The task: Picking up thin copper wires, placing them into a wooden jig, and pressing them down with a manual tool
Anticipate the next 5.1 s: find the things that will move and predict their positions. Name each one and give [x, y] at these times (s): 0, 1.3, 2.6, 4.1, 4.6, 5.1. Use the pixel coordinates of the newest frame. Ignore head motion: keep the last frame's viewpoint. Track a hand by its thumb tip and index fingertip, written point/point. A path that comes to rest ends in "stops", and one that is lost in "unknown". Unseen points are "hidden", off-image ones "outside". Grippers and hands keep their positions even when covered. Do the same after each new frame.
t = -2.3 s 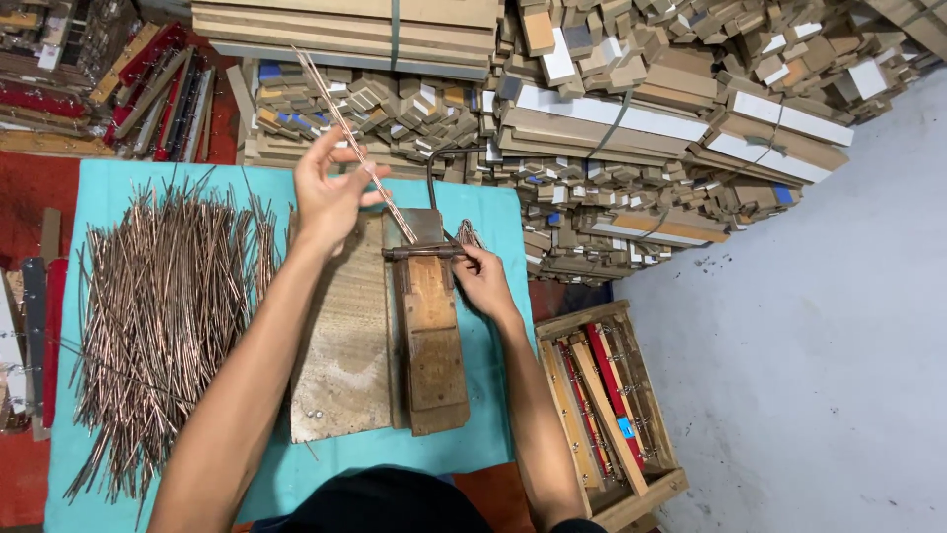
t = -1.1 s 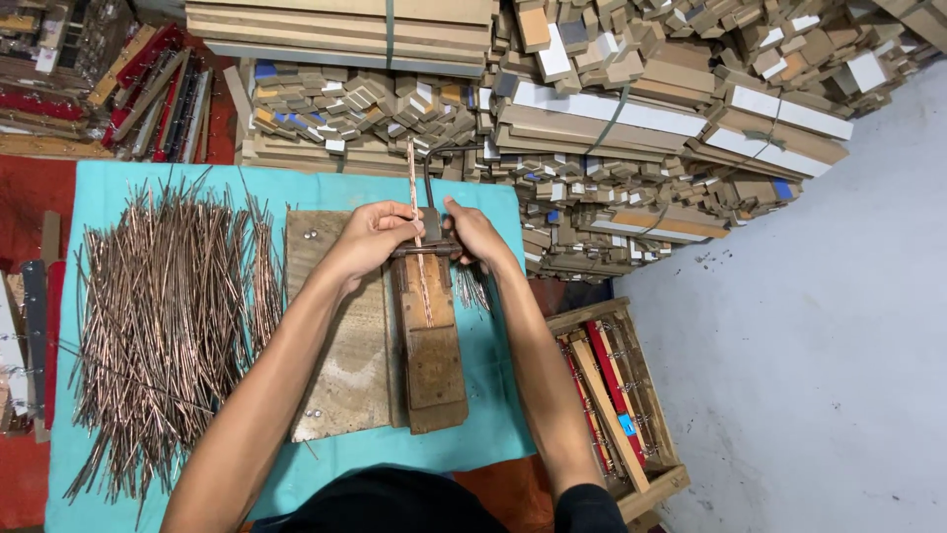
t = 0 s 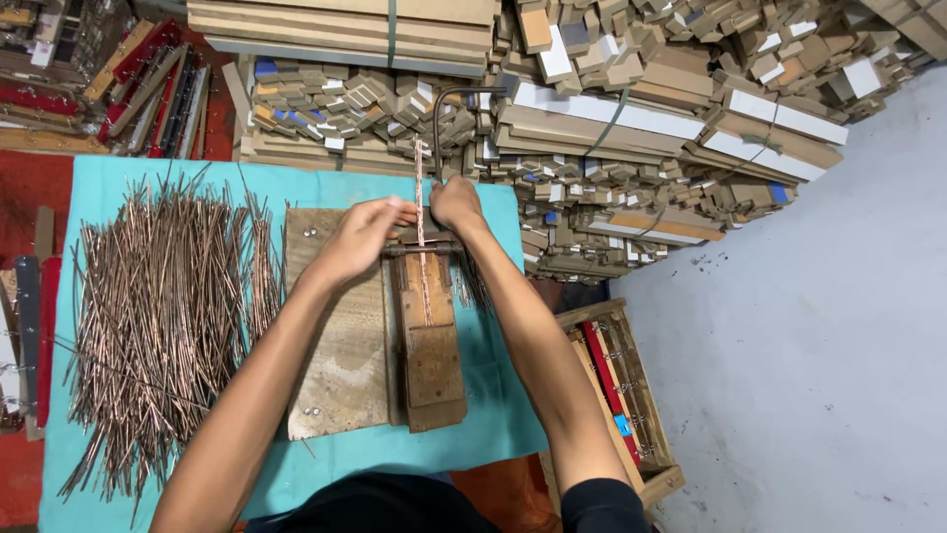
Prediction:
bent metal lever handle: [436, 126] [525, 370] [482, 137] [424, 171] stops
small bunch of copper wires: [422, 234] [423, 293] [423, 293] [417, 291] [414, 282] [417, 244]
left hand: [398, 203]/[415, 208] [396, 245]/[404, 226] [393, 247]/[405, 226] [419, 292]/[396, 301] [414, 275]/[413, 274] [377, 268]/[383, 269]
right hand: [429, 187]/[436, 203] [467, 292]/[484, 260] [481, 170]/[465, 170] [439, 210]/[434, 205] [419, 242]/[411, 230] [438, 201]/[433, 189]

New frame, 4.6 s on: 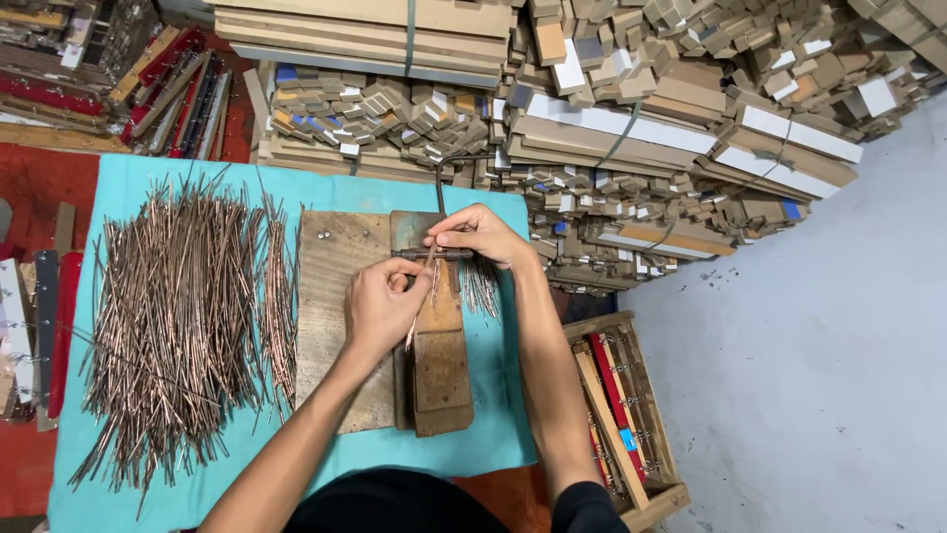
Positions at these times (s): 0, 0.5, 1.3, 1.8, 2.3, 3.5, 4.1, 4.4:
small bunch of copper wires: [425, 284] [429, 248] [499, 268] hidden hidden hidden hidden hidden
small bunch of copper wires: hidden hidden hidden hidden [273, 268] [288, 277] [271, 245] [249, 183]
left hand: [425, 277]/[424, 277] [389, 269]/[394, 271] [391, 280]/[392, 268] [299, 246]/[293, 235] [268, 259]/[256, 244] [283, 286]/[282, 266] [263, 262]/[272, 237] [265, 198]/[258, 157]
right hand: [431, 245]/[423, 233] [451, 205]/[446, 194] [497, 242]/[492, 232] [479, 233]/[479, 225] [473, 219]/[471, 209] [472, 222]/[471, 214] [478, 225]/[475, 216] [479, 214]/[476, 209]

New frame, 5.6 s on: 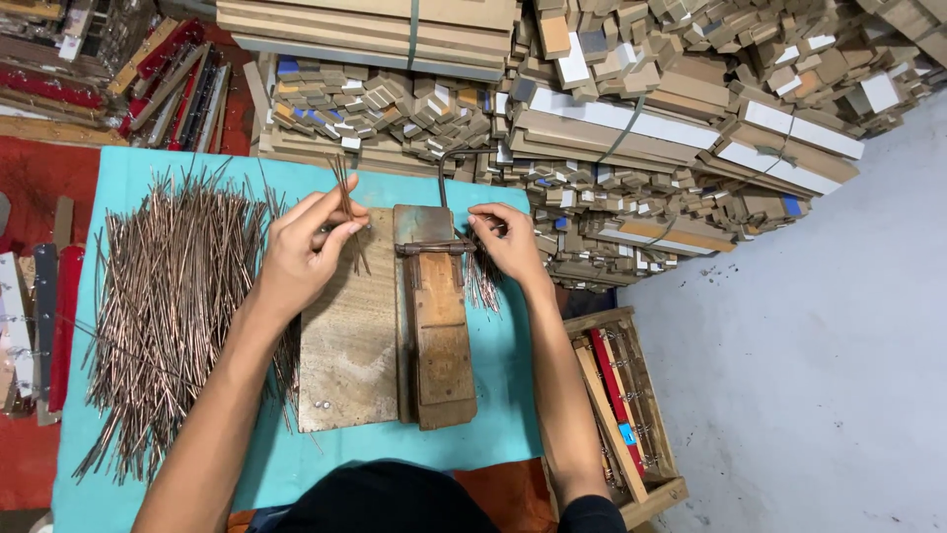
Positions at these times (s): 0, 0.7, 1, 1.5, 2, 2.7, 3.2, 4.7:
small bunch of copper wires: [349, 210] [369, 208] [363, 190] [357, 188] [387, 151] [411, 200] [435, 212] [438, 235]
left hand: [353, 223]/[355, 175] [376, 224]/[381, 190] [360, 221]/[365, 174] [364, 207]/[358, 160] [402, 174]/[389, 142] [413, 194]/[403, 167] [439, 232]/[435, 196] [437, 250]/[440, 230]
right hand: [472, 222]/[467, 212] [470, 225]/[467, 216] [469, 226]/[465, 218] [470, 228]/[467, 221] [467, 232]/[463, 225] [467, 236]/[463, 227] [465, 231]/[459, 226] [446, 201]/[457, 216]

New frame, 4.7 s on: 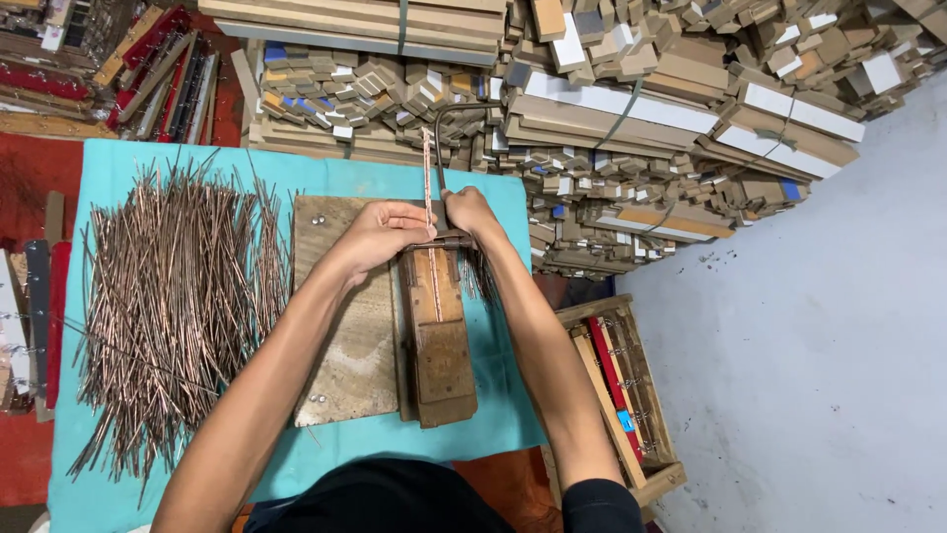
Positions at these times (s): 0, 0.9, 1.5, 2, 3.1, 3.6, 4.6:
bent metal lever handle: [438, 141] [449, 126] [456, 106] [541, 252] [522, 380] [494, 125] [449, 117]
small bunch of copper wires: [432, 225] [434, 224] [431, 281] stops
left hand: [432, 240]/[434, 220] [438, 233]/[437, 207] [395, 237]/[415, 211] stops
right hand: [441, 191]/[452, 206] [451, 181]/[448, 203] [444, 182]/[445, 186] [475, 177]/[485, 190] [498, 277]/[492, 268] [489, 160]/[469, 157] [457, 183]/[449, 197]

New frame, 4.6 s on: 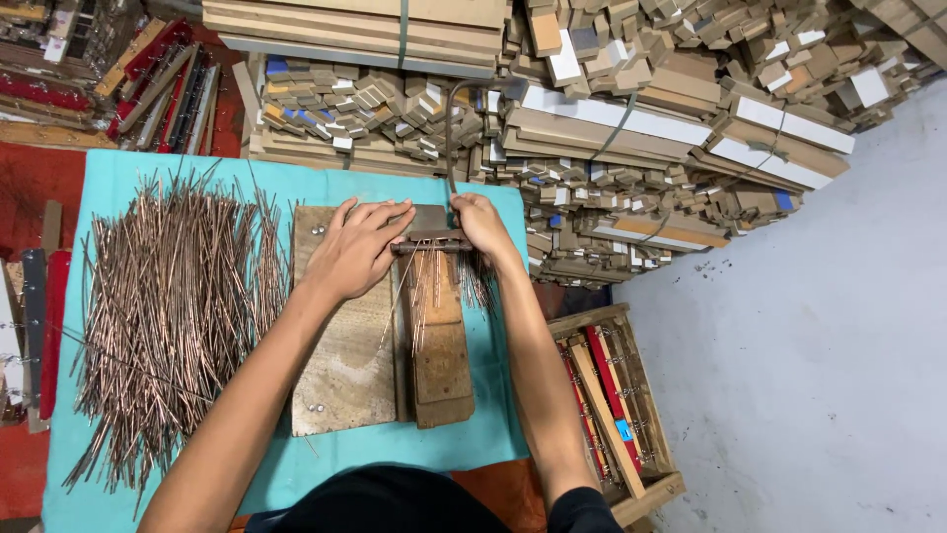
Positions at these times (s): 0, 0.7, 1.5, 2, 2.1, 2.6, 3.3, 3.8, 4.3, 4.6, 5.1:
bent metal lever handle: [448, 127] [436, 167] stops
small bunch of copper wires: [422, 284] [422, 284] [430, 257] [423, 248] [430, 235] [517, 201] [480, 251] hidden hidden hidden hidden
left hand: [398, 242]/[414, 217] [374, 232]/[368, 215] [416, 278]/[421, 258] [415, 271]/[417, 239] [419, 268]/[401, 229] [373, 267]/[363, 240] [376, 275]/[375, 253] [258, 251]/[255, 238] [268, 259]/[256, 228] [270, 262]/[259, 226] [275, 249]/[261, 223]
right hand: [456, 192]/[449, 205] [469, 204]/[466, 212] [435, 233]/[430, 215] [434, 222]/[427, 208] [445, 205]/[437, 192] [552, 164]/[554, 155] [478, 231]/[472, 220] [463, 217]/[458, 203] [454, 219]/[448, 207] stops

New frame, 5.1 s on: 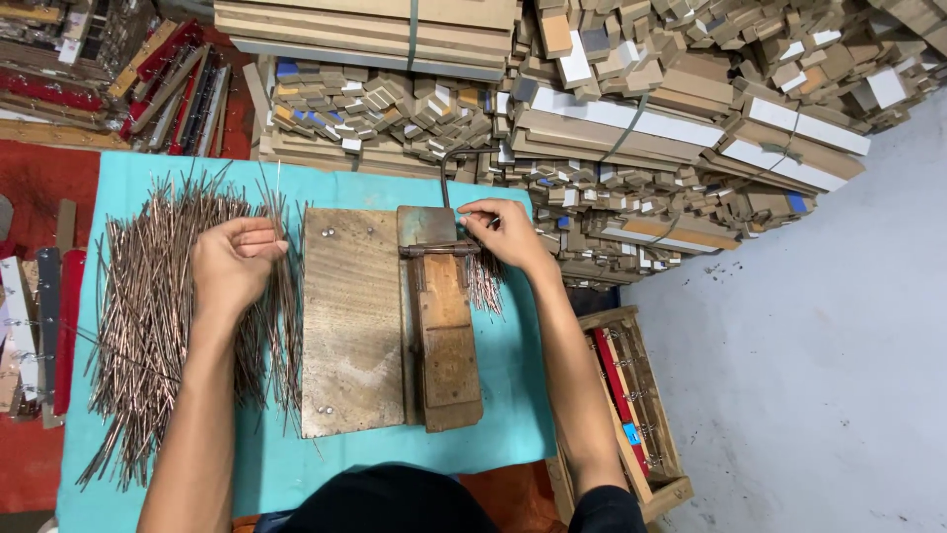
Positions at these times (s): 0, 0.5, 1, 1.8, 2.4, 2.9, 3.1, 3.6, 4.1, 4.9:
small bunch of copper wires: [280, 237] [284, 245] [294, 253] [254, 206] [292, 190] [319, 208] [319, 199] [371, 137] [391, 165] [438, 222]
left hand: [283, 251]/[269, 225] [292, 254]/[277, 221] [291, 266]/[289, 241] [257, 216]/[256, 184] [306, 194]/[298, 163] [329, 227]/[330, 197] [328, 218]/[328, 186] [388, 156]/[369, 118] [401, 175]/[383, 149] [447, 238]/[440, 203]
right hand: [465, 224]/[458, 212] [467, 229]/[460, 218] [467, 232]/[460, 220] [469, 227]/[463, 224] [468, 232]/[463, 229] stops

